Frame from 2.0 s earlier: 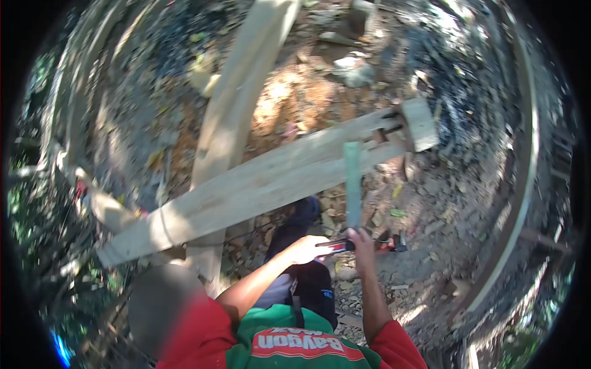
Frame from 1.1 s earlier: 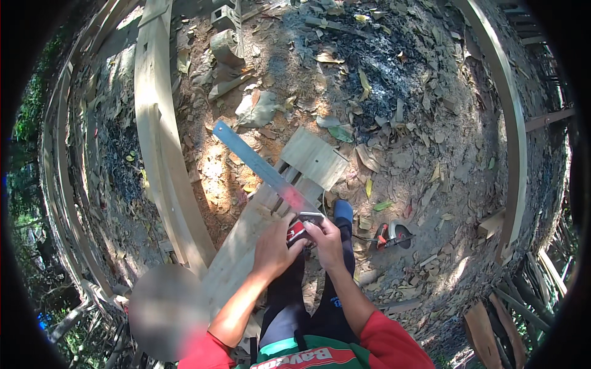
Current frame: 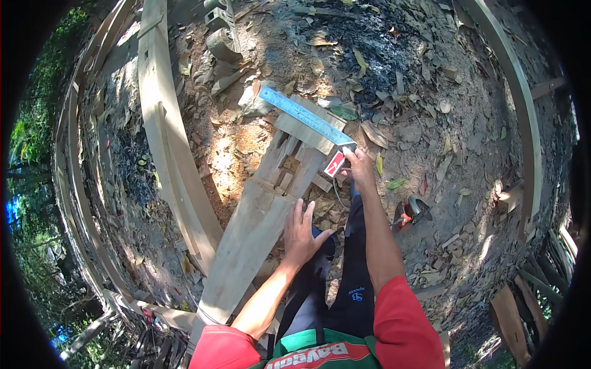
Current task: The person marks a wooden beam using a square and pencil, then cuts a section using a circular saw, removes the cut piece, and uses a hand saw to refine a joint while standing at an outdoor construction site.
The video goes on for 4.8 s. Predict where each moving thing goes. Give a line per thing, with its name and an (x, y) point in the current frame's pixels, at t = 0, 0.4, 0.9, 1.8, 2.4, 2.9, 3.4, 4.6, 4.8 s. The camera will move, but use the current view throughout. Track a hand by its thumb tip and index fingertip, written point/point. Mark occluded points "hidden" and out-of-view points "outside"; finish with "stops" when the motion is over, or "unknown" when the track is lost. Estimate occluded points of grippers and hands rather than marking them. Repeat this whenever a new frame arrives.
dark pencil: hidden hidden hidden hidden hidden hidden hidden (350, 116) (370, 118)
left hand: (330, 232)/(311, 202) (341, 175)/(330, 139) (340, 171)/(336, 138) (341, 167)/(338, 136) (340, 169)/(339, 137) (338, 172)/(338, 140) (340, 174)/(339, 143) (345, 178)/(342, 145) (347, 174)/(340, 142)
right hand: (345, 149)/(341, 151) (342, 150)/(337, 149) (341, 147)/(336, 144) (342, 146)/(337, 144) (363, 135)/(360, 137) unknown

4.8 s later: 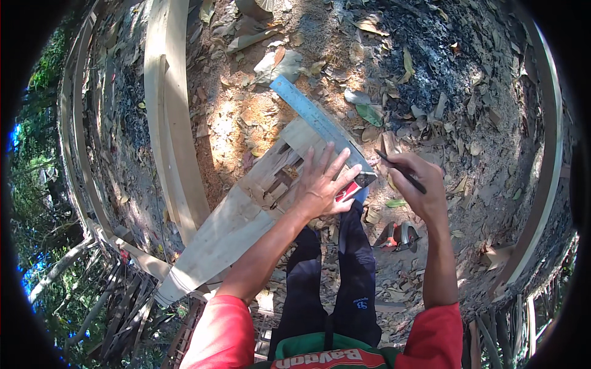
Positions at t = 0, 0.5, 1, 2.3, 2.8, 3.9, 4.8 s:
steel try square with red handle: (329, 130) (288, 172) (190, 211) (286, 195) (291, 192) (291, 190) (165, 193)
dark pencil: (401, 172) (525, 306) hidden hidden hidden hidden hidden
left hand: (349, 205)/(355, 171) (312, 231)/(294, 214) (211, 265)/(202, 238) (269, 238)/(276, 230) (242, 204)/(244, 192) (240, 197)/(254, 175) (186, 209)/(180, 215)
right hand: (395, 173)/(395, 163) (513, 350)/(525, 315) unknown

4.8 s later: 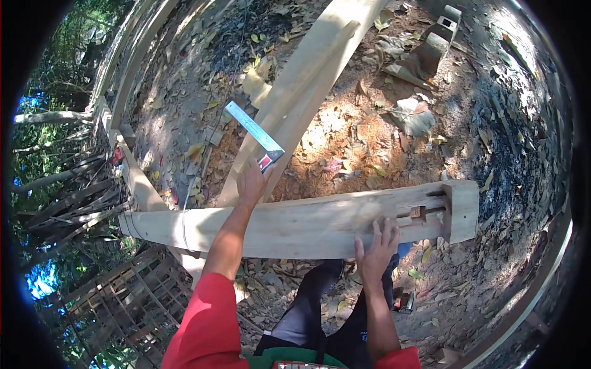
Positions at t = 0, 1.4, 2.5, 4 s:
steel try square with red handle: (260, 135) (257, 174) stops
red circular saw with cord: (403, 300) (403, 300) (433, 322) (457, 276)
left hand: (275, 168)/(257, 168) (346, 185)/(332, 171) (384, 203)/(377, 182) (394, 205)/(386, 184)
right hand: (360, 240)/(378, 222) (375, 287)/(375, 285) (429, 323)/(428, 322) (460, 289)/(462, 282)

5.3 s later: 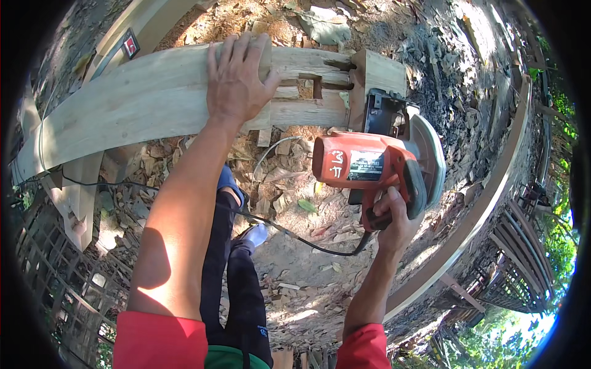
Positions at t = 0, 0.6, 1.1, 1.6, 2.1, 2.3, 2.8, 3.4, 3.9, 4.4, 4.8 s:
red circular saw with cord: (383, 164) (385, 157) (386, 153) (387, 148) (388, 142) (388, 139) (389, 130) (391, 118) (392, 109) (393, 101) (393, 95)
right hand: (394, 189)/(391, 189) (396, 184)/(395, 180) (399, 181)/(395, 180) (400, 175)/(397, 171) (400, 168)/(401, 164) (403, 163)/(400, 162) (405, 153)/(401, 151) (407, 141)/(403, 138) (409, 131)/(404, 129) (410, 122)/(407, 123) (412, 114)/(408, 115)

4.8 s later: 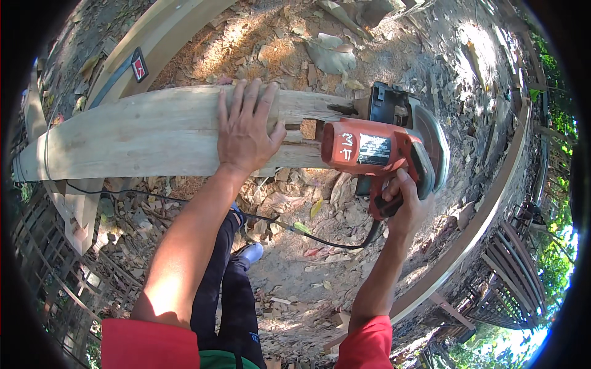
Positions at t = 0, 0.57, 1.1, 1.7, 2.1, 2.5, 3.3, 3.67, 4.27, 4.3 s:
red circular saw with cord: (389, 149) (391, 133) (392, 113) (389, 113) (386, 112) (393, 108) (309, 263) (300, 249) (305, 243) (305, 243)
thin flat wood offcut: hidden hidden hidden hidden hidden hidden (382, 137) (382, 137) (358, 125) (357, 124)
left hand: (278, 122)/(273, 84) (279, 124)/(273, 85) (277, 126)/(273, 85) (275, 132)/(269, 91) (268, 133)/(261, 92) (262, 119)/(257, 83) (254, 108)/(247, 73) (255, 103)/(240, 68) (254, 117)/(248, 79) (254, 117)/(248, 79)
right hand: (403, 172)/(400, 170) (408, 153)/(404, 158) (410, 127)/(408, 121) (401, 126)/(399, 119) (385, 126)/(392, 122) (377, 119)/(386, 106) (319, 248)/(318, 252) (292, 232)/(297, 237) (373, 149)/(373, 136) (374, 149)/(372, 137)

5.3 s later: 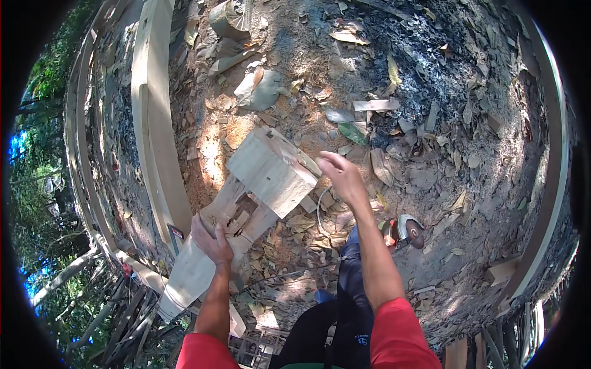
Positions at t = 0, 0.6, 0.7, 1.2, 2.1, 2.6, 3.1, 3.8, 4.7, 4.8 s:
thin flat wood offcut: (376, 105) (375, 120) (375, 120) (375, 120) (375, 120) hidden hidden hidden hidden hidden
small wood offcut fragment: (309, 165) (308, 158) (311, 156) (374, 110) (344, 115) hidden hidden hidden hidden hidden
right hand: (322, 160)/(328, 157) (315, 157)/(319, 157) (317, 155)/(321, 155) (317, 148)/(329, 137) (308, 146)/(312, 150) (322, 127)/(321, 127) (330, 122)/(332, 125) (379, 216)/(378, 229) outside outside

